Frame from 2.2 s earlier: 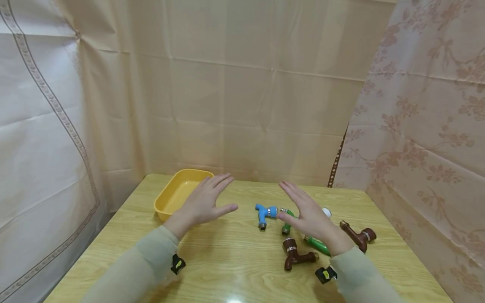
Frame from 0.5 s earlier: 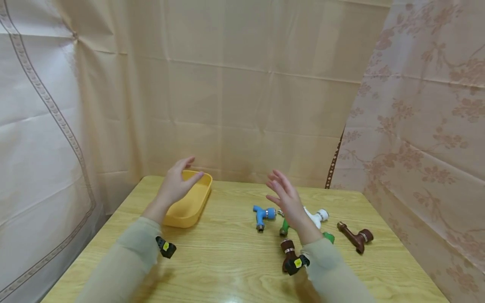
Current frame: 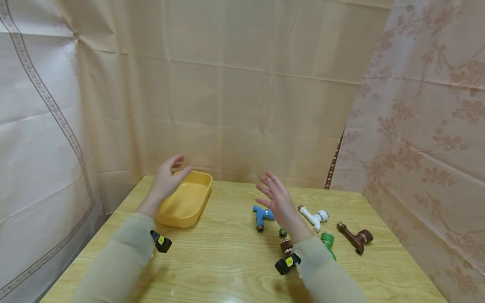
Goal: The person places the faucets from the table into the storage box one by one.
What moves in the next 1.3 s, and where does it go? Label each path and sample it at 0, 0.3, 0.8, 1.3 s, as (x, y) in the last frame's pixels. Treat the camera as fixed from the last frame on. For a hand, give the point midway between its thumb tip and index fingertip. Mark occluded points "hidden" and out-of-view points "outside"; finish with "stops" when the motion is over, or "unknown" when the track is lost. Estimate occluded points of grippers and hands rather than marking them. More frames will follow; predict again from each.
left hand: (188, 162) (184, 161) (179, 163) (176, 169)
right hand: (267, 175) (262, 176) (254, 178) (246, 184)

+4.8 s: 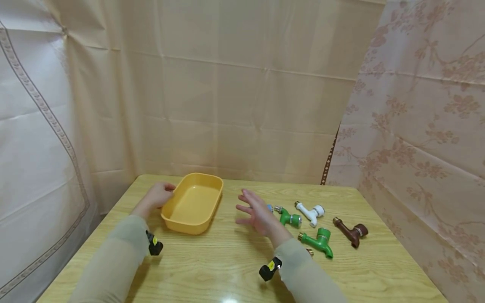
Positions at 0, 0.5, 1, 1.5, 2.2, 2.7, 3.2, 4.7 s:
yellow plastic storage box: (193, 203) (200, 206) (207, 211) (210, 214) (215, 222) (218, 226) (218, 226) (223, 230)
left hand: (175, 192) (183, 194) (189, 197) (193, 201) (196, 209) (198, 213) (201, 203) (204, 208)
right hand: (243, 191) (250, 191) (256, 193) (261, 194) (268, 197) (273, 198) (274, 196) (262, 202)

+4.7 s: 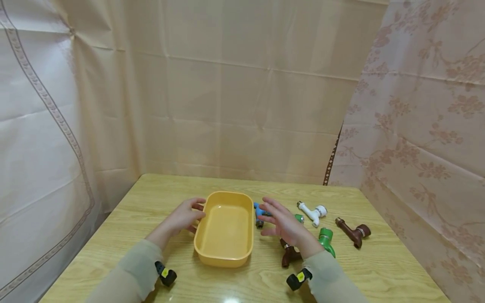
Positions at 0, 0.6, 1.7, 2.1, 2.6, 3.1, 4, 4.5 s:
right hand: (264, 201) (268, 198) (311, 182) (329, 184) (341, 190) (350, 201) (352, 220) (352, 228)

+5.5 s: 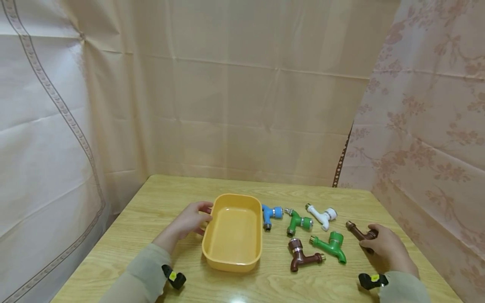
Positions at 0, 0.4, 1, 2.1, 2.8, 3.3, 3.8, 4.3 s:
long brown faucet: (365, 237) (364, 236) (363, 236) (356, 227) (340, 221) (324, 218) (307, 215) (293, 210)
right hand: (365, 235) (365, 235) (363, 234) (355, 222) (340, 216) (325, 215) (308, 211) (293, 205)

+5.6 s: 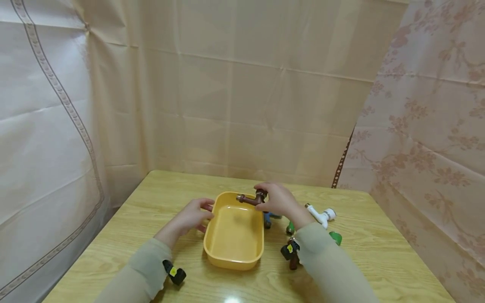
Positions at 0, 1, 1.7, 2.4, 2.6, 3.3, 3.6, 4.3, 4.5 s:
long brown faucet: (255, 200) (239, 204) (238, 209) (241, 219) stops
right hand: (255, 197) (238, 200) (239, 205) (240, 201) (241, 199) (249, 196) (254, 196) (269, 193) (273, 192)

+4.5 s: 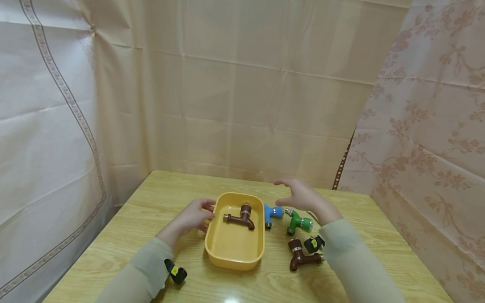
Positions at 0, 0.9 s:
right hand: (275, 193) (299, 193)

